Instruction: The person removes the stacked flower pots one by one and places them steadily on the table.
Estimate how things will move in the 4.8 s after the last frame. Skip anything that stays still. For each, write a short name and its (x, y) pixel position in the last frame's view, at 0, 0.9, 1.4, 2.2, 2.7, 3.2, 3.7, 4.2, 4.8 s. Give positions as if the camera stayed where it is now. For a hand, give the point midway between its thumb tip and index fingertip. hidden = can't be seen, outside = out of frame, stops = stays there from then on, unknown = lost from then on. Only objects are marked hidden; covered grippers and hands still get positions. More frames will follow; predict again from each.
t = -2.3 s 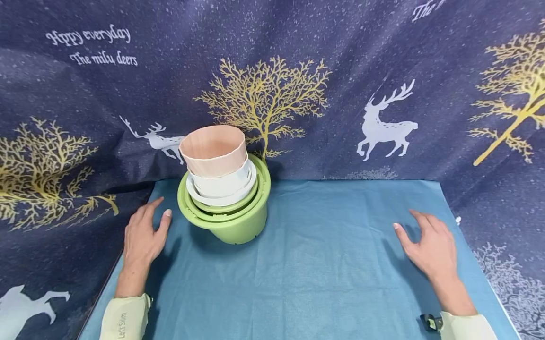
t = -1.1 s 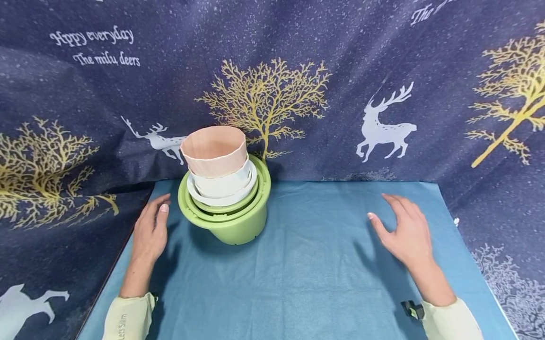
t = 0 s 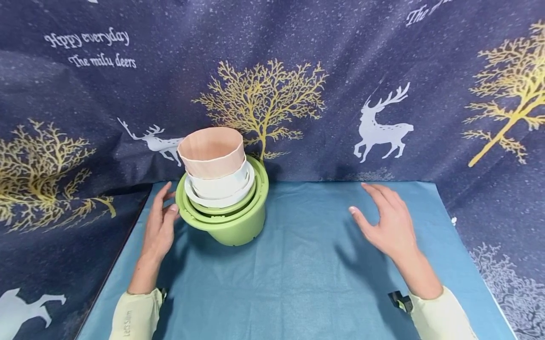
right hand: (357, 197) (330, 195) (313, 186) (291, 176) (276, 169) (261, 165) (241, 163) (225, 162) (221, 164)

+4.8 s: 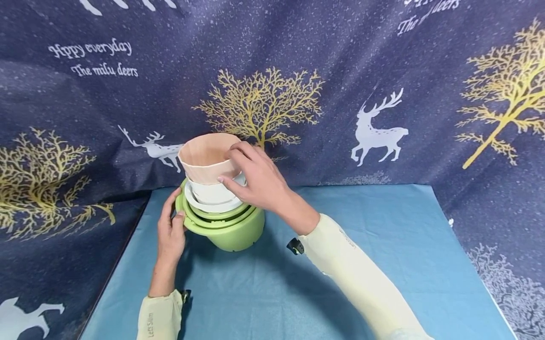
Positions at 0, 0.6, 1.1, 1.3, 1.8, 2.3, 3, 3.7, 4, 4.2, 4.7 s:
pink faceted flower pot: (211, 159) (211, 159) (212, 156) (212, 154) (210, 152) (211, 149) (212, 145) (217, 141) (220, 137) (224, 136) (236, 136)
right hand: (222, 169) (223, 172) (224, 171) (224, 168) (222, 163) (224, 162) (227, 160) (233, 160) (239, 161) (244, 162) (257, 166)

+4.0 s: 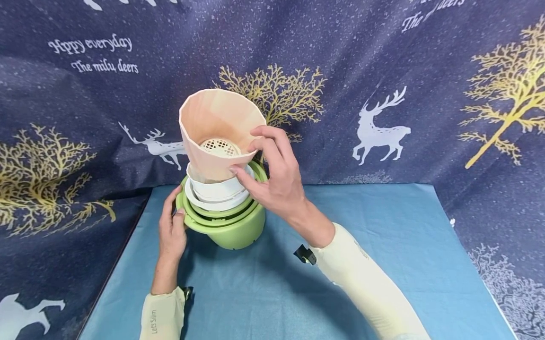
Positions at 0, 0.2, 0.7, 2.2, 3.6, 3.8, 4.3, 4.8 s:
pink faceted flower pot: (221, 135) (225, 134) (237, 133) (287, 156) (307, 178) (306, 181) (306, 185) (304, 188)
right hand: (240, 159) (245, 160) (258, 164) (301, 186) (317, 201) (315, 203) stops

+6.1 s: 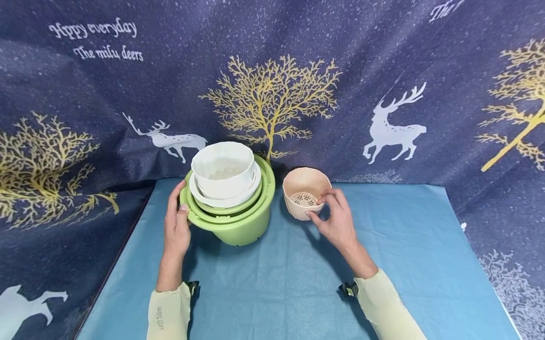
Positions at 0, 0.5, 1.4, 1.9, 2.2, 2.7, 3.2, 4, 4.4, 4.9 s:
right hand: (313, 210) (312, 210) (312, 206) (311, 203) (310, 200) (305, 196) (298, 193) (285, 188) (280, 187) (270, 184)

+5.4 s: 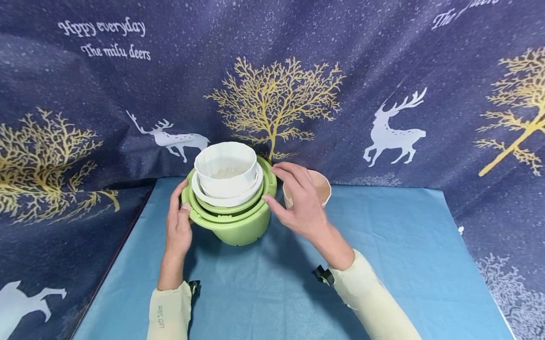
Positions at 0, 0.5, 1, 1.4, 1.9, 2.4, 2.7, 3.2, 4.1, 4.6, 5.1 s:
right hand: (266, 183) (255, 181) (245, 179) (239, 179) (235, 179) (235, 182) (235, 182) (236, 181) (238, 178) stops

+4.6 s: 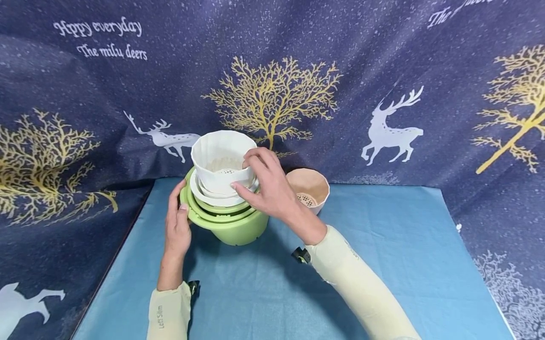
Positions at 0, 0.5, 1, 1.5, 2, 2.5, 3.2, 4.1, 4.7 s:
white faceted flower pot: (224, 162) (225, 161) (225, 158) (227, 153) (228, 152) (238, 148) (253, 145) (269, 148) (289, 152)
right hand: (237, 176) (238, 175) (239, 173) (241, 171) (244, 171) (255, 171) (270, 171) (286, 176) (303, 183)

